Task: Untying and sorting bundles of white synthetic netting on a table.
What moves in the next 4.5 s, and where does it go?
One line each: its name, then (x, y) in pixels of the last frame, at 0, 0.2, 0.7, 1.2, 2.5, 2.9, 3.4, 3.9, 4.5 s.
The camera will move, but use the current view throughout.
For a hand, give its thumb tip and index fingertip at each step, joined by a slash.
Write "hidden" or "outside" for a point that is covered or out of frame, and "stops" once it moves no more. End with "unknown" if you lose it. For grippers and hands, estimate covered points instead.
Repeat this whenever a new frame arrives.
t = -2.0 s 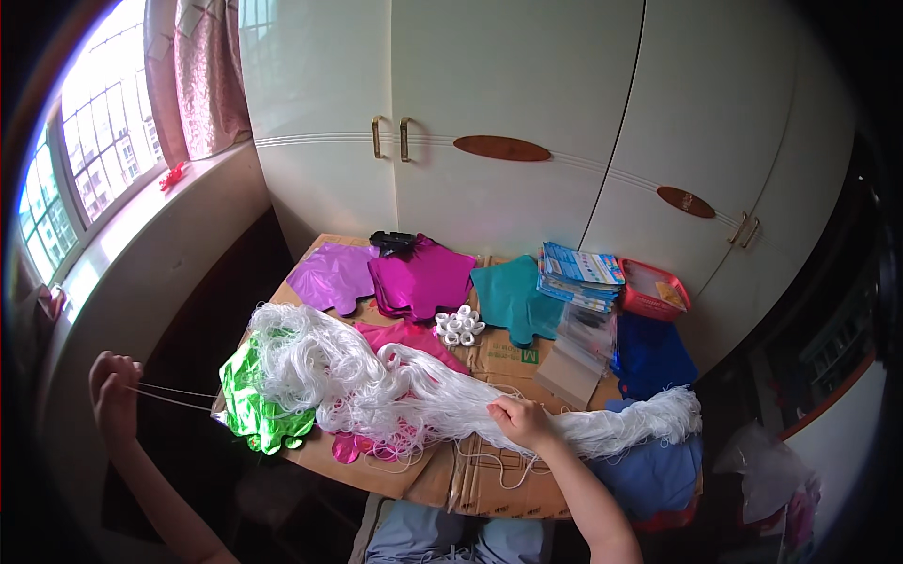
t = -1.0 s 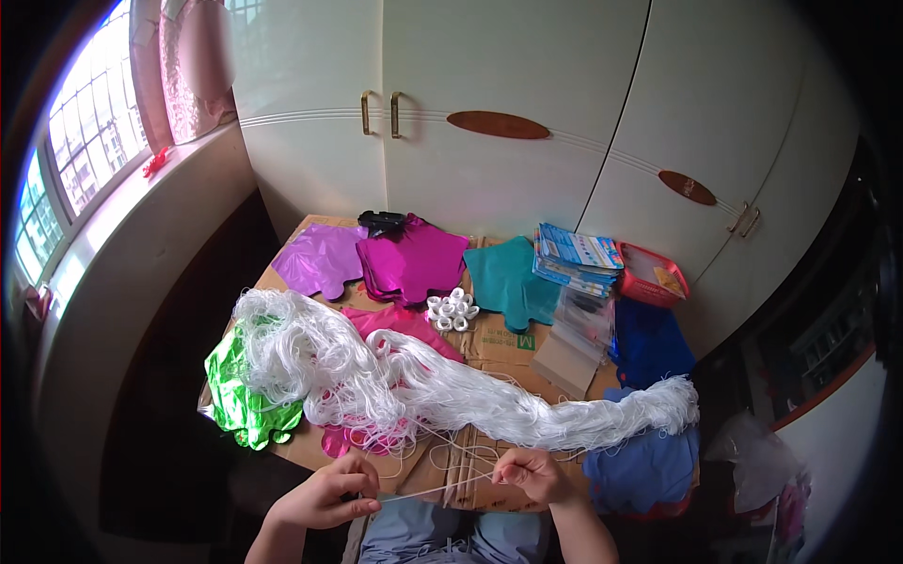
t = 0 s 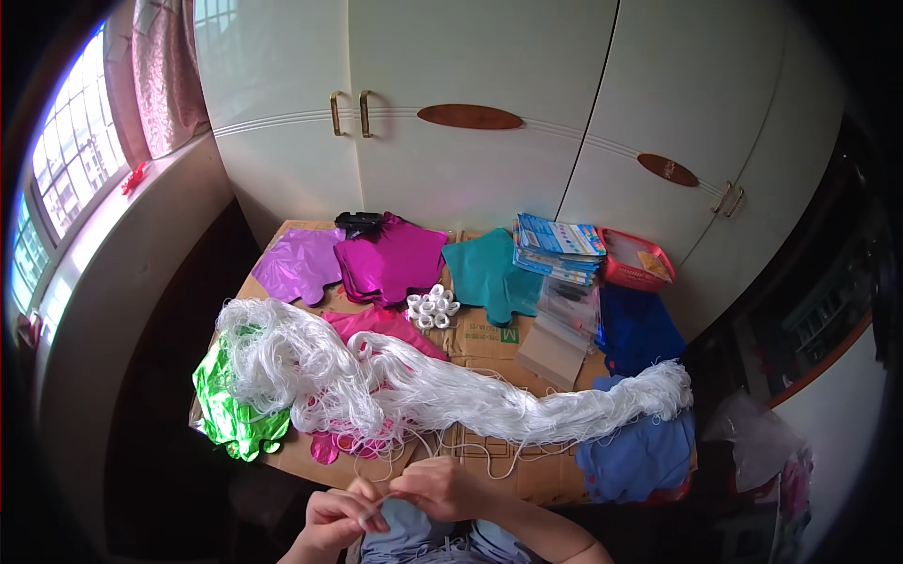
white string strand (small coil): (372, 510) (384, 502) (320, 475) hidden (424, 515) (438, 534) (447, 512) (424, 482) (409, 472)
left hand: (378, 523)/(378, 523) (373, 496)/(373, 498) (308, 482)/(307, 491) unknown
right hand: (400, 499)/(400, 492) (396, 495)/(396, 486) (376, 438)/(366, 430) (388, 431)/(382, 427) (472, 510)/(465, 514) (454, 511)/(453, 508) (454, 514)/(451, 510) (437, 516)/(440, 511) (419, 498)/(420, 494)

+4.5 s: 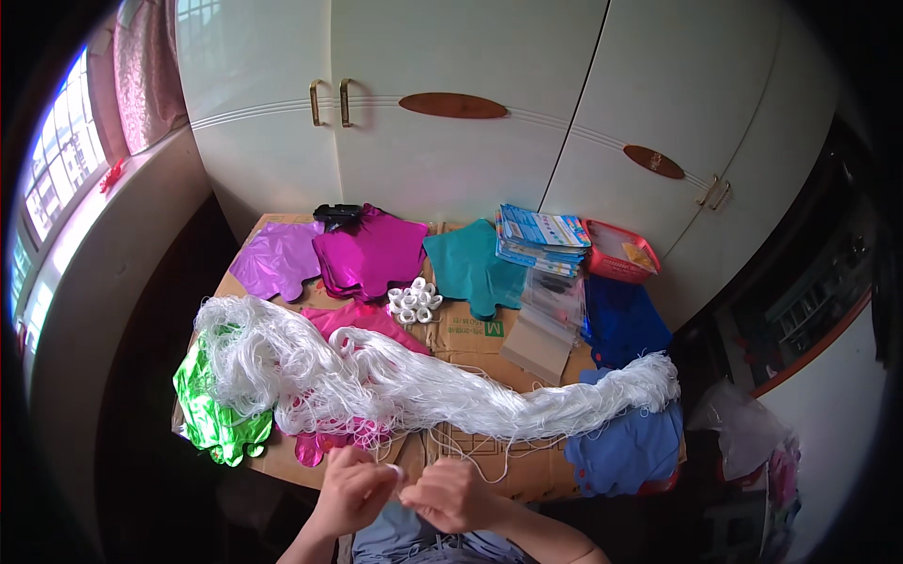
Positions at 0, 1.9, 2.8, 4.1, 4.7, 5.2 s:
white string strand (small coil): (395, 475) hidden (111, 444) (243, 520) (285, 410) (337, 440)
right hand: (407, 502)/(408, 497) (380, 413)/(371, 410) (539, 483)/(533, 488) (595, 447)/(592, 449) (501, 539)/(494, 541) (489, 515)/(487, 518)

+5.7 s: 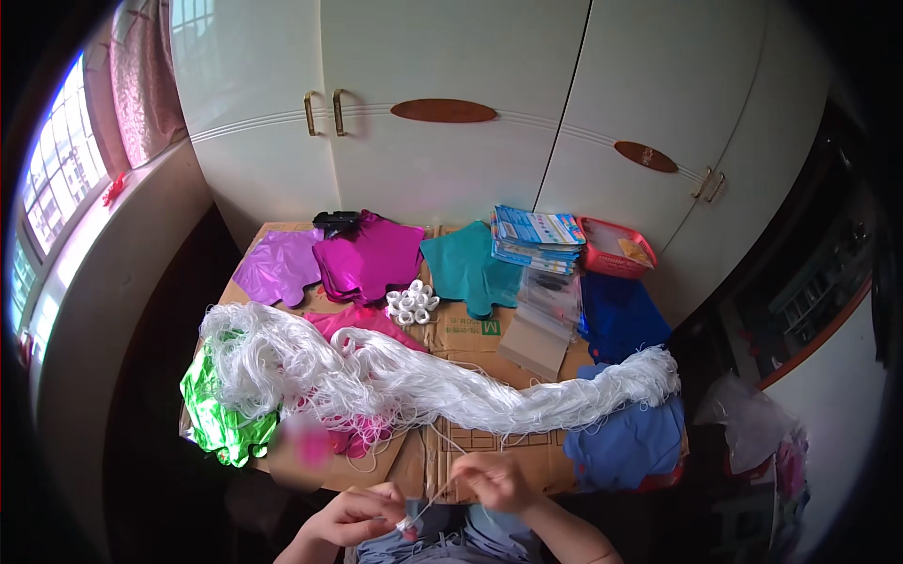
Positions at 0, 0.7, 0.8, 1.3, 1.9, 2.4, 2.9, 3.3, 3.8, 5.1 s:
white string strand (small coil): (405, 527) (428, 494) (426, 475) (428, 476) (429, 491) (422, 494) (405, 463) (407, 293) (418, 286) (418, 286)
left hand: (389, 519)/(406, 514) (418, 505)/(431, 495) (418, 493)/(431, 479) (428, 490)/(427, 479) (423, 495)/(430, 495) (416, 501)/(422, 498) (400, 464)/(392, 459) (350, 453)/(346, 450) (340, 461)/(340, 456) (362, 442)/(366, 422)
right hand: (448, 494)/(443, 490) (430, 497)/(430, 493) (425, 495)/(426, 491) (436, 480)/(442, 476) (440, 495)/(430, 481) (429, 498)/(429, 490) (418, 464)/(412, 455) (412, 291)/(415, 290) (419, 285)/(418, 283) (456, 416)/(456, 408)

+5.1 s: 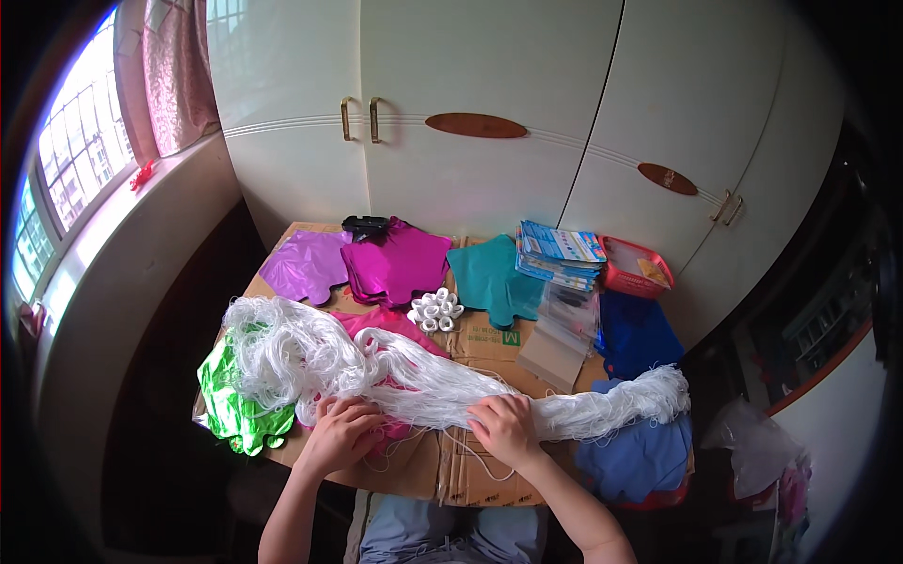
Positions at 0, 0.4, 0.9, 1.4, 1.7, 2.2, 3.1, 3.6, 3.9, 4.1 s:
white string strand (small coil): hidden (444, 429) (452, 460) (415, 485) (436, 515) (351, 510) (440, 540) stops
left hand: (378, 439)/(383, 420) (416, 440)/(421, 424) (395, 467)/(393, 464) (339, 505)/(332, 501) outside (146, 490)/(156, 494) (417, 543)/(425, 542) (438, 537)/(445, 536) stops
right hand: (472, 421)/(472, 413) (467, 423)/(469, 417) (508, 457)/(510, 454) (505, 491)/(509, 488) (443, 529)/(441, 519) (513, 478)/(521, 477) (462, 547)/(444, 542) (452, 523)/(449, 515) (448, 535)/(446, 529) (454, 530)/(453, 525)

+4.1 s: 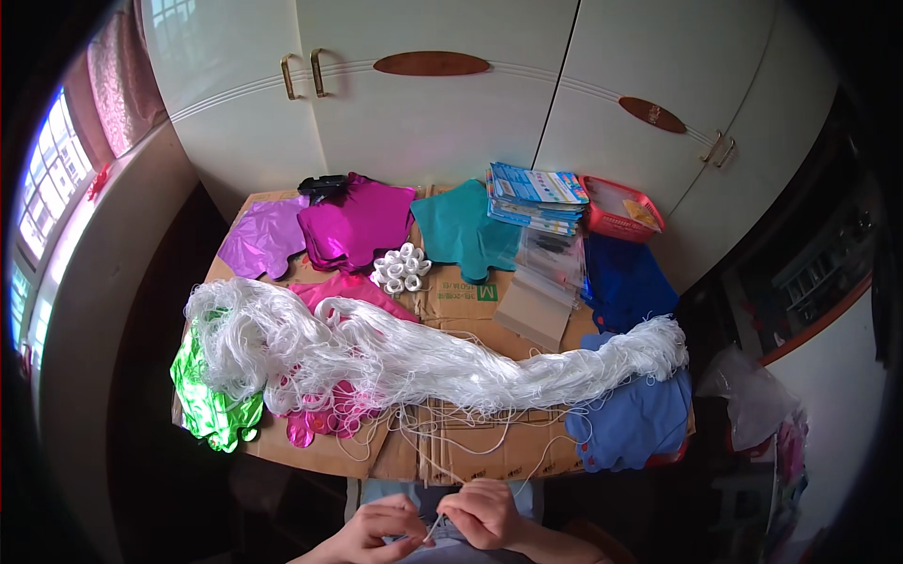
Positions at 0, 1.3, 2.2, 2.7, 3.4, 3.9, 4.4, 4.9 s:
white string strand (small coil): (430, 532) (416, 528) (134, 509) (167, 512) (217, 511) (381, 482) (438, 513) (431, 493)
left hand: (417, 534)/(425, 531) (396, 532)/(399, 532) (130, 516)/(134, 520) unknown
right hand: (439, 518)/(437, 513) (435, 522)/(430, 519) (427, 441)/(419, 437) (429, 416)/(425, 413) (451, 505)/(431, 471) (417, 525)/(408, 530) (444, 526)/(439, 521) (444, 526)/(439, 523)

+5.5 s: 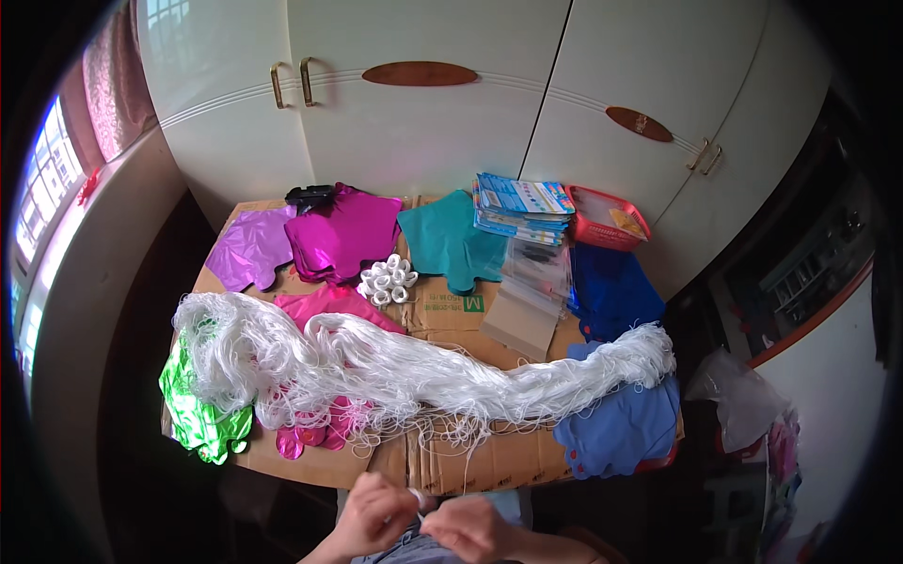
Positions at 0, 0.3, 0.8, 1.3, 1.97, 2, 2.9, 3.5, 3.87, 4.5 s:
white string strand (small coil): (419, 501) (417, 526) (413, 504) (398, 484) (389, 480) (383, 473) (389, 458) (402, 470) (408, 477) (406, 301)
left hand: (409, 516)/(420, 513) (400, 520)/(413, 519) (404, 510)/(406, 505) (399, 512)/(402, 507) (383, 483)/(391, 483) (379, 480)/(389, 480) (384, 473)/(393, 458) (400, 480)/(401, 471) (406, 484)/(395, 464) (309, 405)/(305, 398)
right hand: (429, 522)/(425, 519) (430, 522)/(427, 516) (422, 510)/(420, 507) (417, 523)/(416, 519) (423, 464)/(420, 462) (426, 459)/(421, 454) (402, 466)/(396, 454) (406, 483)/(401, 468) (414, 477)/(407, 468) (406, 307)/(407, 305)

